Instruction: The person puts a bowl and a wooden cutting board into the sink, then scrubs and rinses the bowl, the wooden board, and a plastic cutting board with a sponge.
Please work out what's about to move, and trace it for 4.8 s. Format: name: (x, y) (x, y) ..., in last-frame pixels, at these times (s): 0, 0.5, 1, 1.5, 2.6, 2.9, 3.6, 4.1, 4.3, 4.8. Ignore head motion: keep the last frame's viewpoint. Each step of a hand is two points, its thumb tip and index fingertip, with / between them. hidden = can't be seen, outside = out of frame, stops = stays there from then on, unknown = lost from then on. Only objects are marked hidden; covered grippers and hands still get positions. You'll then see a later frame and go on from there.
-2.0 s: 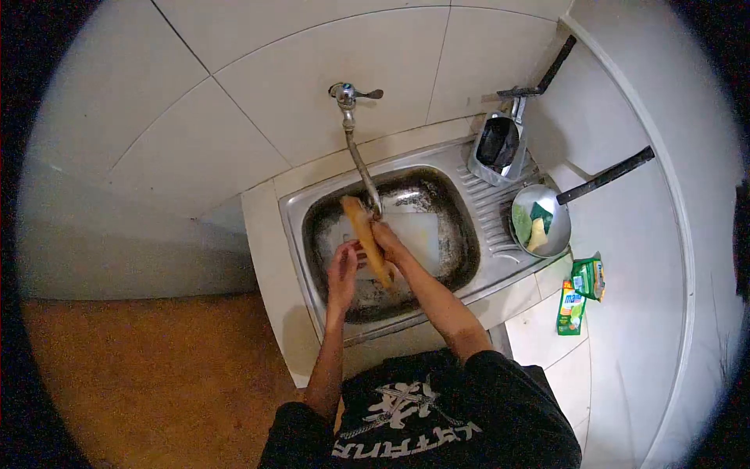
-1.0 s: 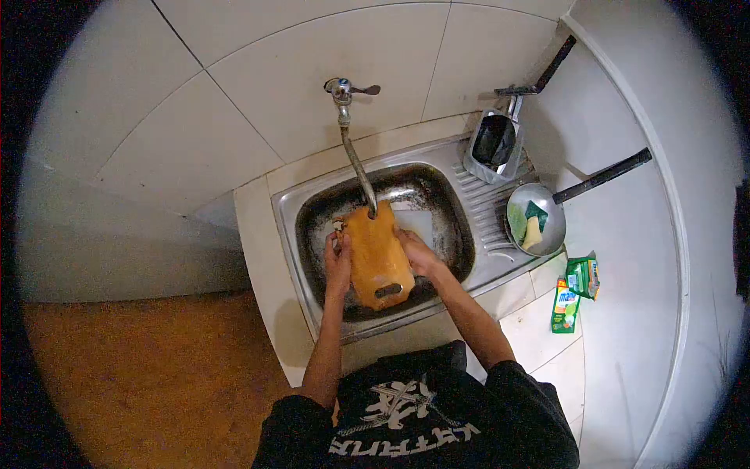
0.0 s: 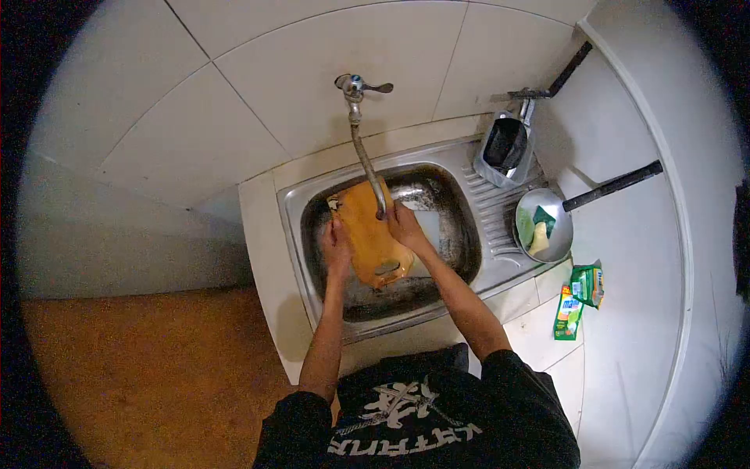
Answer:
wooden cutting board: (370, 232) (410, 220) (384, 212) (345, 200) (333, 197) (324, 206) (300, 209) (345, 218) (374, 225) (408, 214)
left hand: (339, 221)/(343, 225) (385, 205)/(374, 206) (359, 195)/(361, 193) (327, 206)/(321, 196) (318, 215)/(306, 206) (311, 225)/(299, 217) (284, 229)/(275, 227) (319, 223)/(317, 216) (347, 218)/(352, 213) (384, 199)/(377, 203)
right hand: (387, 205)/(388, 211) (433, 201)/(435, 213) (403, 201)/(405, 204) (375, 227)/(387, 208) (381, 214)/(380, 210) (367, 204)/(373, 193) (367, 177)/(357, 187) (374, 210)/(369, 205) (399, 220)/(393, 216) (432, 212)/(429, 217)

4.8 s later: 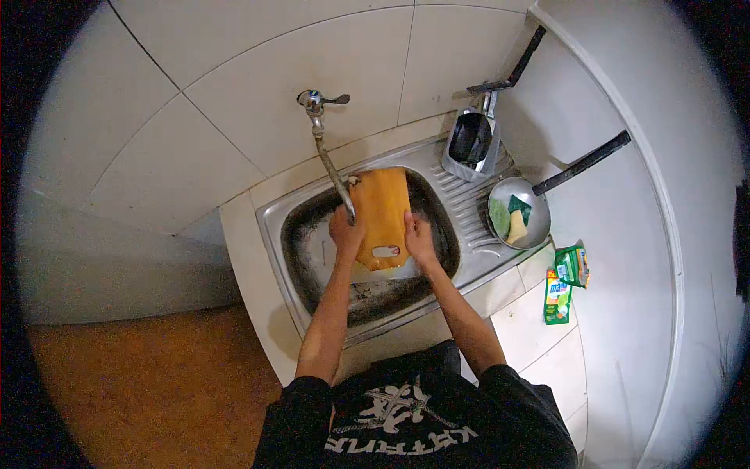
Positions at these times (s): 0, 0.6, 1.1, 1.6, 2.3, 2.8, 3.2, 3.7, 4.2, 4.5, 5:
wooden cutting board: (381, 218) (366, 269) (442, 259) (533, 195) (538, 261) (585, 363) (564, 386) (561, 380) (552, 370) stops
white plastic cutting board: (377, 273) (377, 273) (377, 273) (377, 273) (377, 273) (377, 273) (377, 273) (377, 273) (363, 250) (367, 246) (356, 236)
left hand: (356, 206)/(350, 211) (330, 254)/(338, 273) (362, 226)/(366, 237) (371, 209)/(370, 221) (384, 278)/(382, 258) (466, 250)/(469, 245) (471, 266)/(474, 263) (374, 259)/(372, 252) (335, 263)/(315, 250) (335, 253)/(321, 252) (321, 232)/(317, 238)
right hand: (404, 214)/(402, 218) (382, 263)/(379, 256) (452, 255)/(462, 243) (527, 202)/(537, 202) (539, 284)/(544, 277) (577, 378)/(573, 373) (554, 396)/(550, 391) (560, 353)/(566, 360) (406, 258)/(413, 251) (404, 261)/(415, 240) (387, 256)/(399, 243)

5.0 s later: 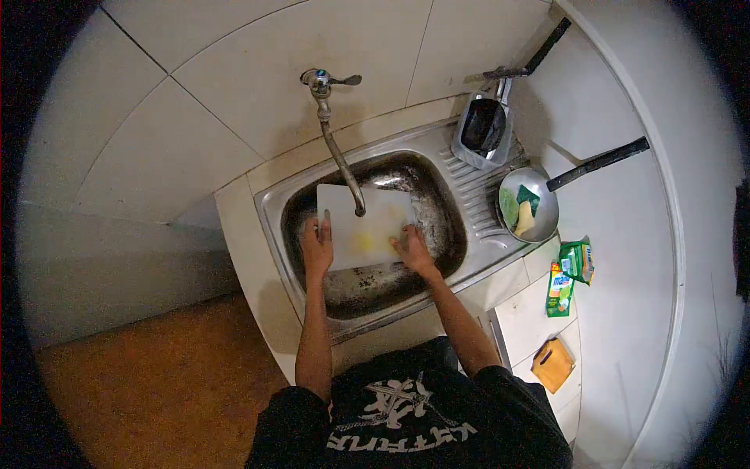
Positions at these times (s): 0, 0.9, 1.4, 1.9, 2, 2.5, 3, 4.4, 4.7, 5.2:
white plastic cutting board: (364, 227) (327, 231) (312, 238) (316, 245) (321, 246) (387, 234) (421, 219) (360, 245) (352, 249) (345, 258)
light green sponge: (509, 208) (509, 208) (509, 208) (509, 208) (509, 208) (509, 208) (509, 208) (509, 208) (514, 199) (393, 252)
left hand: (326, 221)/(321, 226) (287, 238)/(286, 249) (275, 254)/(275, 262) (276, 258)/(277, 265) (281, 256)/(282, 265) (334, 236)/(336, 241) (364, 198)/(359, 198) (335, 255)/(317, 242) (330, 258)/(315, 246) (323, 266)/(309, 256)
right hand: (392, 243)/(405, 229) (364, 231)/(387, 214) (366, 223)/(371, 224) (349, 203)/(354, 195) (355, 193)/(364, 182) (441, 188)/(445, 201) (484, 191)/(488, 201) (507, 221)/(515, 195) (514, 210)/(521, 199) (396, 250)/(401, 236)

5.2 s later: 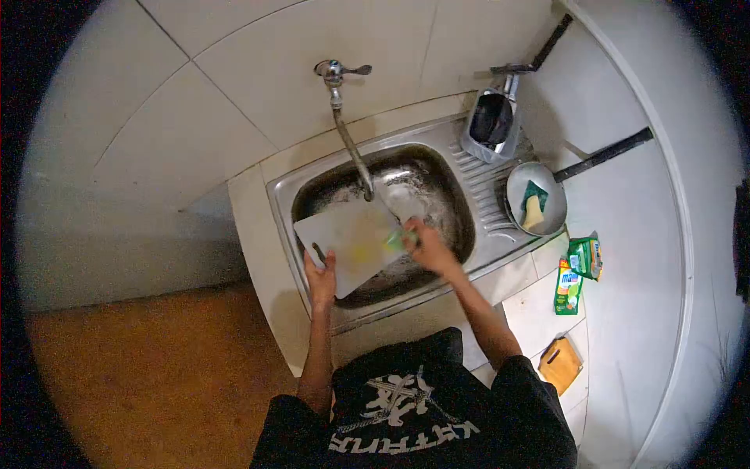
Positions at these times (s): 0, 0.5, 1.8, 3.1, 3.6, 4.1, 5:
white plastic cutting board: (353, 244) (358, 250) (374, 256) (369, 241) (352, 237) (320, 237) (353, 227)
light green sponge: (401, 239) (387, 243) (368, 227) (435, 230) (532, 209) stops
left hand: (331, 251)/(318, 242) (338, 257)/(323, 250) (359, 271)/(332, 256) (347, 251)/(323, 241) (324, 251)/(299, 238) (294, 257)/(277, 248) (313, 245)/(298, 235)
right hand: (404, 238)/(409, 224) (385, 246)/(390, 242) (365, 236)/(372, 235) (434, 238)/(442, 234) (500, 203)/(510, 194) (348, 191)/(353, 187) (407, 193)/(411, 205)

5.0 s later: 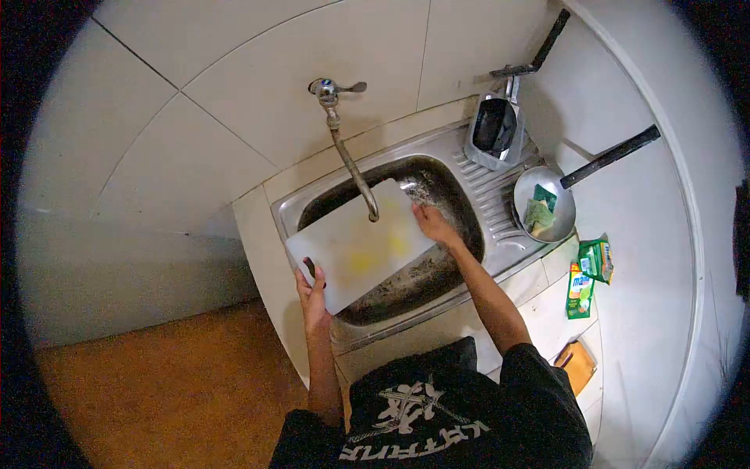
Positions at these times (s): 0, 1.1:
white plastic cutting board: (360, 245) (317, 248)
left hand: (320, 267)/(306, 256) (279, 282)/(265, 270)
right hand: (413, 207)/(418, 218) (370, 206)/(378, 205)

